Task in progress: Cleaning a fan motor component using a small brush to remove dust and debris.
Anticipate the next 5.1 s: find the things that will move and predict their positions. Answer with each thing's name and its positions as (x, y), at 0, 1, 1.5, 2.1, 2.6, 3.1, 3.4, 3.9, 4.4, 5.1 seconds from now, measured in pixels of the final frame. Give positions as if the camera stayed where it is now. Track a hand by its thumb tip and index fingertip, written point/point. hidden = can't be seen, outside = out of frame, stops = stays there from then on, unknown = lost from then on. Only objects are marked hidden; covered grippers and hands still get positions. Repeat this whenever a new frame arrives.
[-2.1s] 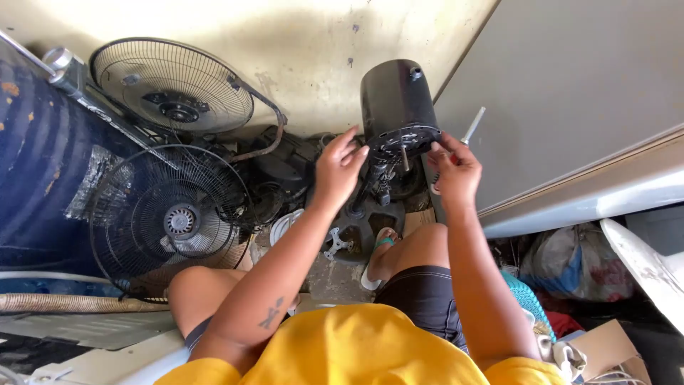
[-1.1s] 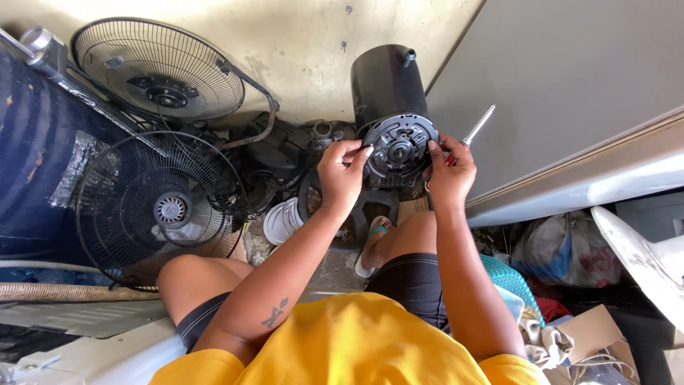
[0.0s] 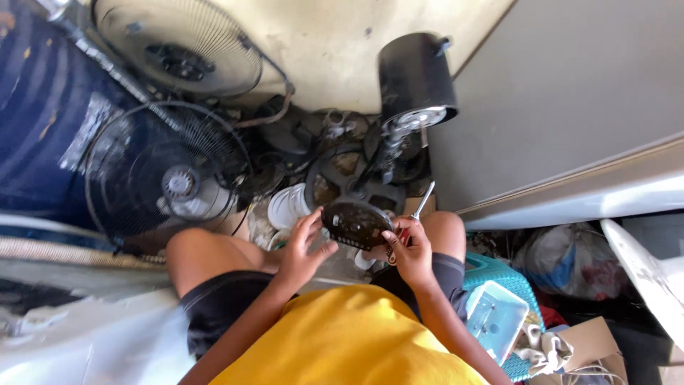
round black motor cover plate: (357, 224) (280, 222) (250, 230) (255, 216) (266, 211) (268, 212) (267, 213) (266, 211) (269, 213) (274, 212)
screwdriver with red patterned handle: (411, 221) (371, 241) (538, 299) (516, 309) (507, 305) (497, 307) (496, 314) stops
small wooden brush with red tip: hidden hidden hidden hidden hidden hidden (532, 325) (533, 321) (544, 331) (359, 274)
left hand: (337, 244)/(319, 209) (241, 217)/(276, 192) (218, 216)/(240, 205) (218, 197)/(249, 186) (230, 193)/(261, 185) (234, 196)/(269, 186) (235, 203)/(270, 187) (239, 198)/(274, 183) stops
right hand: (381, 234)/(391, 227) (384, 247)/(409, 209) (539, 311)/(548, 296) (513, 314)/(521, 299) (507, 312)/(515, 301) (500, 315)/(510, 309) (516, 331)/(523, 330) (517, 329)/(528, 332) (545, 338)/(551, 341) (369, 283)/(373, 274)

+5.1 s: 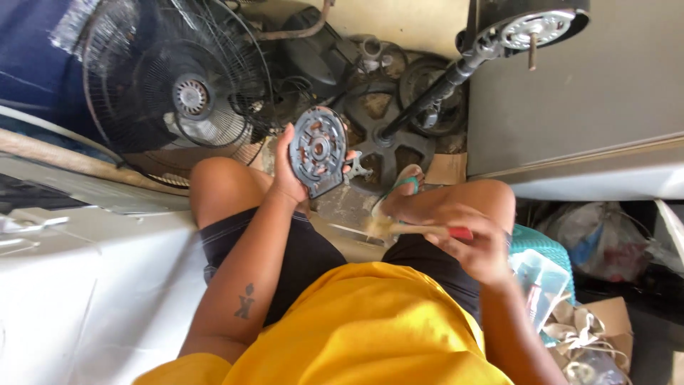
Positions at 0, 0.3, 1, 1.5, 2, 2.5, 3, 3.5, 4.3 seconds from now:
round black motor cover plate: (318, 151) (328, 150) (332, 151) (327, 148) (323, 147) (323, 149) (326, 153) (333, 161) (333, 157)
small wooden brush with red tip: (417, 229) (366, 148) (318, 164) (362, 147) (358, 155) (323, 181) (335, 182) (372, 159) (334, 191)
left hand: (284, 125)/(326, 121) (297, 122)/(330, 118) (294, 124)/(326, 125) (294, 118)/(332, 117) (289, 120)/(325, 115) (283, 129)/(313, 126) (296, 117)/(335, 125) (308, 133)/(336, 135) (303, 123)/(341, 128)
right hand: (427, 240)/(436, 230) (375, 154)/(380, 139) (326, 187)/(325, 188) (368, 160)/(366, 167) (368, 162)/(366, 165) (339, 198)/(342, 208) (346, 206)/(343, 199) (373, 163)/(375, 157) (356, 205)/(343, 203)

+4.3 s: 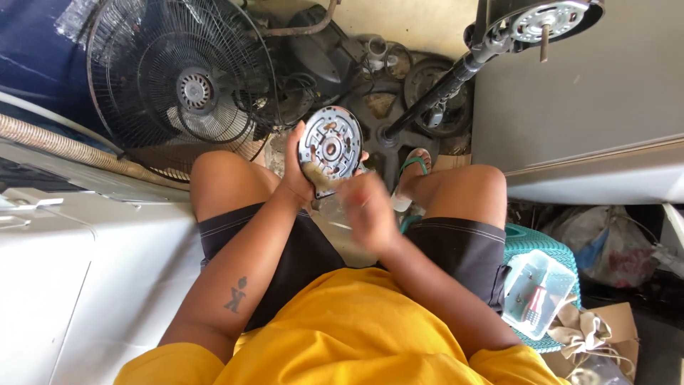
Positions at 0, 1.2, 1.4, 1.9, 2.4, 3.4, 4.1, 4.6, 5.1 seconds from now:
round black motor cover plate: (331, 150) (332, 159) (330, 151) (324, 144) (331, 157) (331, 157) (331, 157) (322, 139) (318, 140)
small wooden brush with red tip: (332, 184) (362, 136) (332, 161) (342, 171) (370, 152) (365, 161) (351, 147) (325, 190) (318, 200)
left hand: (301, 113)/(340, 119) (311, 123)/(343, 128) (295, 129)/(322, 133) (298, 116)/(328, 118) (322, 118)/(347, 124) (319, 124)/(341, 127) (315, 112)/(342, 127) (297, 106)/(326, 109) (284, 108)/(324, 109)
right hand: (354, 199)/(341, 197) (361, 163)/(361, 151) (344, 193)/(335, 190) (356, 177)/(352, 182) (373, 150)/(375, 146) (368, 160)/(367, 156) (355, 166)/(351, 169) (329, 219)/(329, 214) (333, 214)/(320, 198)

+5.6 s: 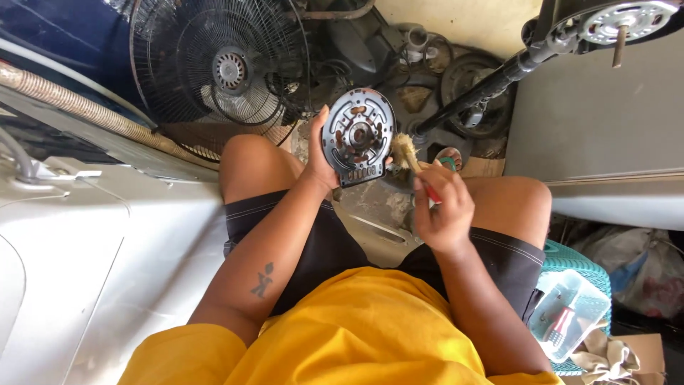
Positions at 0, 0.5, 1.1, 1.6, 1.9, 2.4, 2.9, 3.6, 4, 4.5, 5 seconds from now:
small wooden brush with red tip: (416, 170) (384, 175) (360, 184) (415, 148) (399, 162) (363, 166) (370, 155) (365, 161) (364, 156) (378, 151) (390, 137)
left hand: (322, 109)/(354, 105) (325, 102)/(362, 98) (314, 112)/(343, 104) (330, 110)/(366, 104) (330, 115)/(360, 112) (328, 101)/(361, 100) (332, 103)/(365, 101) (339, 104)/(363, 109) (335, 100)/(359, 108) (341, 102)/(373, 109) (333, 107)/(361, 115)
right hand: (417, 179)/(418, 173) (391, 187)/(389, 192) (371, 196)/(369, 200) (430, 150)/(435, 148) (390, 175)/(398, 163) (358, 174)/(365, 169) (368, 162)/(373, 160) (367, 170)/(368, 163) (369, 174)/(366, 155) (388, 169)/(382, 153) (395, 157)/(394, 131)

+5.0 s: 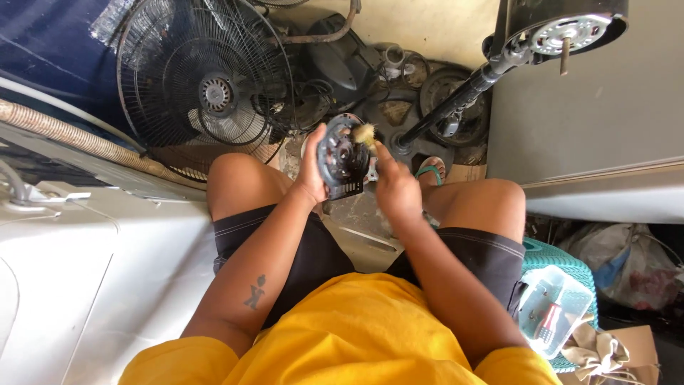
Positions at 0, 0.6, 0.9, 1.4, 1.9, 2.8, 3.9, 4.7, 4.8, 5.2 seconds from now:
round black motor cover plate: (344, 156) (347, 162) (345, 162) (347, 158) (340, 157) (337, 155) (338, 155) (337, 163) (331, 161) (347, 185)
small wooden brush with red tip: (375, 150) (367, 160) (368, 158) (357, 168) (376, 161) (365, 176) (362, 173) (343, 195) (336, 199) (369, 167)
left hand: (319, 125)/(347, 131) (322, 130)/(349, 134) (328, 130)/(353, 135) (327, 123)/(354, 131) (325, 120)/(346, 123) (317, 118)/(341, 120) (331, 129)/(349, 128) (322, 123)/(336, 133) (326, 124)/(337, 131) (358, 151)/(359, 160)
right hand: (382, 169)/(378, 144) (366, 171)/(368, 161) (367, 169)/(371, 158) (355, 179)/(356, 179) (376, 171)/(376, 172) (366, 190)/(371, 194) (365, 185)/(364, 197) (342, 220)/(348, 224) (348, 208)/(354, 219) (369, 174)/(373, 189)

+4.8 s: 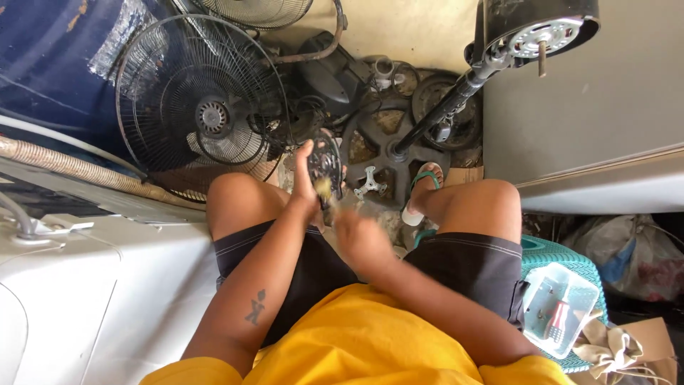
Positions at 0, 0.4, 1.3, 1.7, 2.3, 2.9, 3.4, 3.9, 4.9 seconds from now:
round black motor cover plate: (325, 170) (343, 192) (348, 181) (337, 166) (333, 167) (325, 159) (338, 164) (328, 152) (343, 172)
small wooden brush with red tip: (333, 206) (364, 173) (369, 162) (349, 186) (333, 197) (327, 197) (351, 170) (399, 163) (364, 156)
left hand: (317, 134)/(329, 140) (351, 158)/(353, 167) (343, 149)/(358, 161) (325, 129)/(340, 132) (334, 169)/(337, 141) (325, 176)/(311, 136) (332, 134)/(342, 133) (289, 133)/(319, 125) (332, 140)/(356, 149)
right hand: (345, 215)/(353, 225) (364, 180)/(369, 194) (365, 174)/(374, 185) (353, 200)/(360, 205) (343, 222)/(346, 211) (341, 232)/(339, 226) (357, 195)/(363, 197) (409, 170)/(401, 175) (369, 181)/(358, 168)

